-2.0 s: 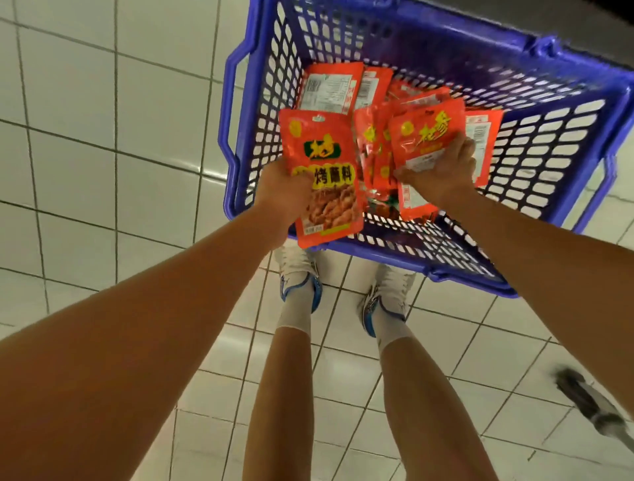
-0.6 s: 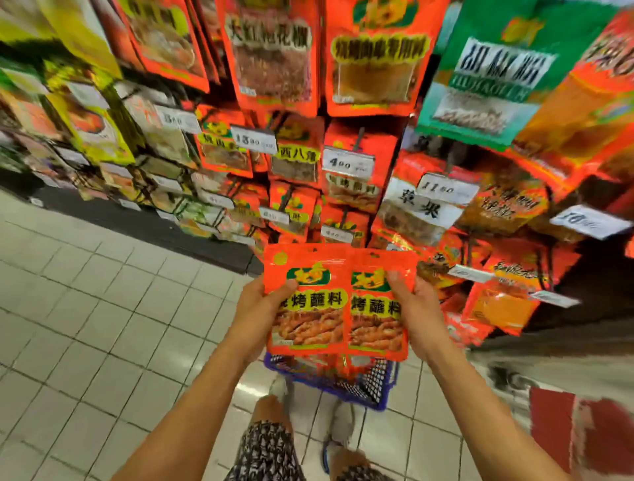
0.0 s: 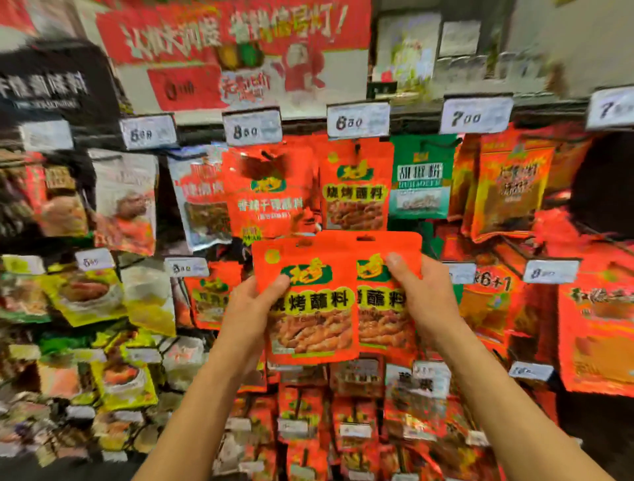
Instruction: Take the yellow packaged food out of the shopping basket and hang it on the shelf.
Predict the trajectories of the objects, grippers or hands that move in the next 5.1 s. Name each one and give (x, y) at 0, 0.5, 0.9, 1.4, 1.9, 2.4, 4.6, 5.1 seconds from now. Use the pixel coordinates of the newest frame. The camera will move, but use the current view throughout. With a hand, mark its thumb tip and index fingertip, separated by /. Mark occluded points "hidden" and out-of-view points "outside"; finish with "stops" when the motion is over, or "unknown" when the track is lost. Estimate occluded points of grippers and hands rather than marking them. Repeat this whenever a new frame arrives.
orange barbecue seasoning packet: (308, 300) (316, 254) (320, 232) (341, 227) (359, 210) (360, 210) hidden hidden
orange barbecue seasoning packet: (384, 296) (382, 223) (378, 202) (392, 200) hidden hidden hidden hidden
left hand: (290, 280)/(295, 270) (290, 218)/(298, 219) (296, 200)/(302, 206) (317, 189)/(323, 193) (338, 160)/(341, 173) (336, 151)/(339, 171) unknown
right hand: (386, 254)/(374, 256) (381, 171)/(378, 200) (375, 154)/(376, 171) (382, 142)/(389, 177) (389, 145)/(382, 164) (382, 145)/(382, 165) outside outside

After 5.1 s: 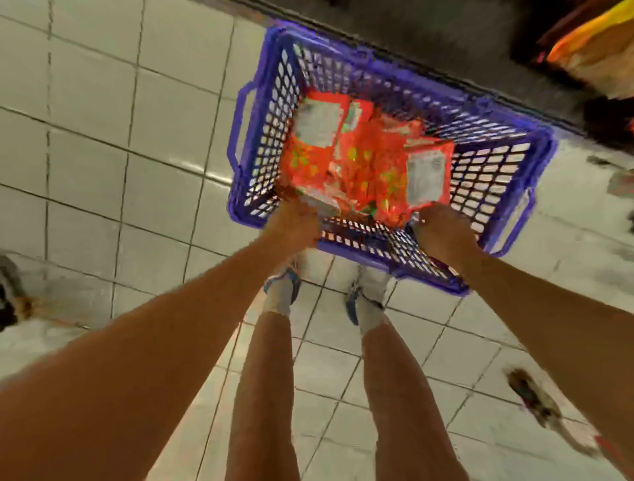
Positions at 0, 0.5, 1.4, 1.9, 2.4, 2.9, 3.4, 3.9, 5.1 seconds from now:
orange barbecue seasoning packet: (416, 177) (394, 177) outside hidden hidden hidden hidden hidden hidden
right hand: (421, 225)/(424, 221) (395, 196)/(404, 173) (607, 25)/(504, 82) unknown

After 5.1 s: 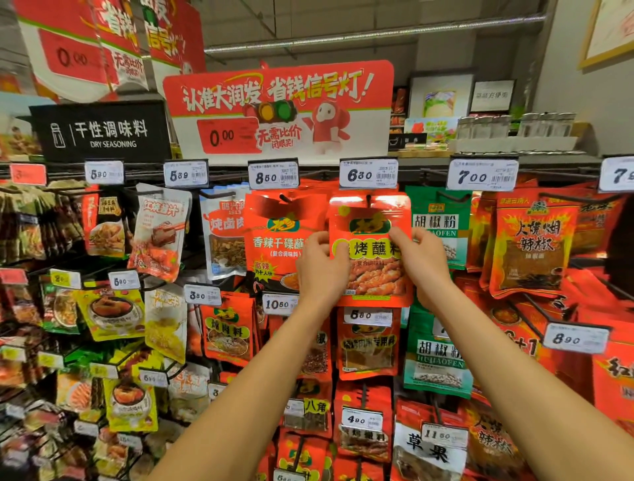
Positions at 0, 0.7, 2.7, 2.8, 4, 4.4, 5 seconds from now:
orange barbecue seasoning packet: (369, 250) (371, 235) hidden hidden hidden hidden (380, 239)
orange barbecue seasoning packet: hidden hidden hidden hidden outside outside (355, 345)
orange barbecue seasoning packet: hidden hidden outside outside outside outside (436, 353)
left hand: (344, 241)/(333, 238) (369, 253)/(352, 233) unknown
right hand: (390, 227)/(389, 245) (394, 224)/(393, 248) outside outside outside outside (440, 322)/(439, 323)

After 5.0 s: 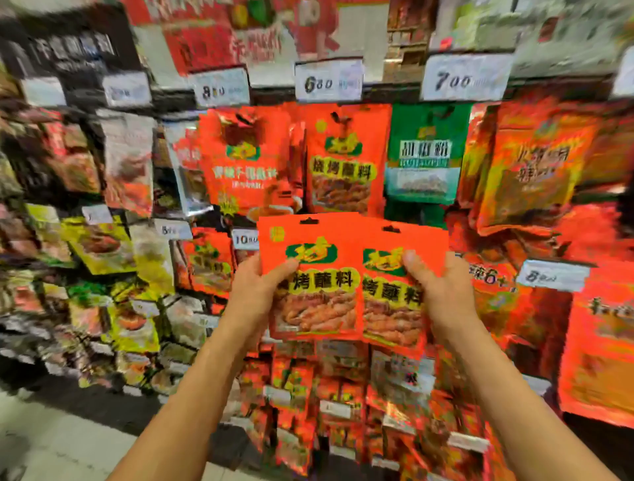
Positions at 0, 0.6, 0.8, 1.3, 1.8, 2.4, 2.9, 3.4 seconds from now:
orange barbecue seasoning packet: (313, 278) (286, 201) (290, 195) (309, 189) (334, 179) (344, 180) (350, 169) (350, 168)
orange barbecue seasoning packet: (399, 288) (357, 185) (359, 183) (374, 185) hidden hidden hidden hidden
left hand: (300, 264)/(302, 256) (266, 168)/(271, 169) (269, 154)/(277, 162) (288, 142)/(295, 161) (307, 127)/(313, 142) (318, 172)/(292, 157) (330, 164)/(324, 149) (332, 168)/(320, 151)
right hand: (405, 256)/(403, 258) (343, 124)/(348, 150) (351, 124)/(350, 140) (369, 119)/(359, 152) (370, 113)/(375, 131) (369, 142)/(379, 146) (376, 138)/(371, 159) (380, 141)/(372, 164)

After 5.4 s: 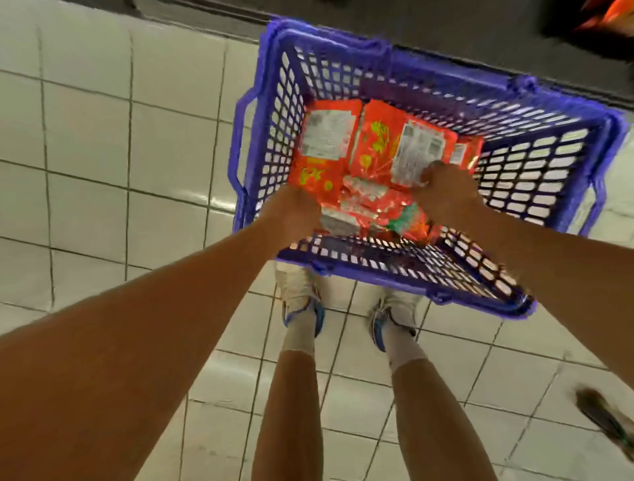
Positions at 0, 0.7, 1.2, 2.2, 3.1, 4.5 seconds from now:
left hand: (311, 228)/(305, 231) (330, 185)/(327, 177) (424, 128)/(383, 162) unknown
right hand: (413, 190)/(425, 184) (433, 160)/(419, 140) (446, 217)/(436, 191) unknown

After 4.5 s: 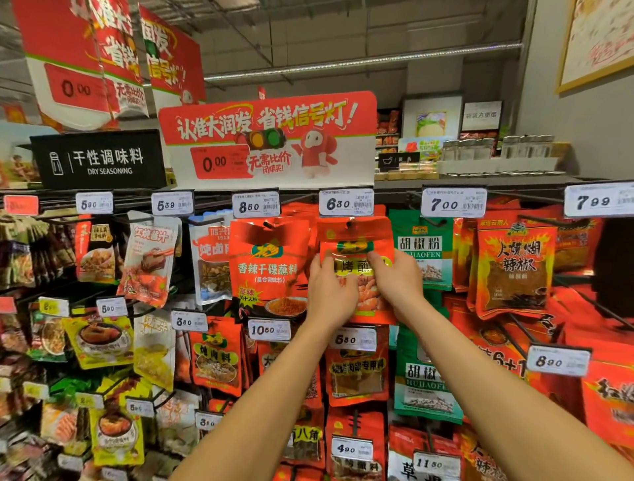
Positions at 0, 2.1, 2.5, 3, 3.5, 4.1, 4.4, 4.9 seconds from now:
orange barbecue seasoning packet: (357, 269) hidden hidden hidden hidden hidden hidden (357, 249)
orange barbecue seasoning packet pair: hidden outside outside outside outside outside outside (313, 477)
orange barbecue seasoning packet: hidden outside outside outside outside outside outside (399, 480)
left hand: (352, 274)/(328, 254) outside outside outside outside outside outside (299, 480)/(299, 459)
right hand: (371, 251)/(370, 264) outside outside outside outside outside outside (388, 445)/(382, 456)

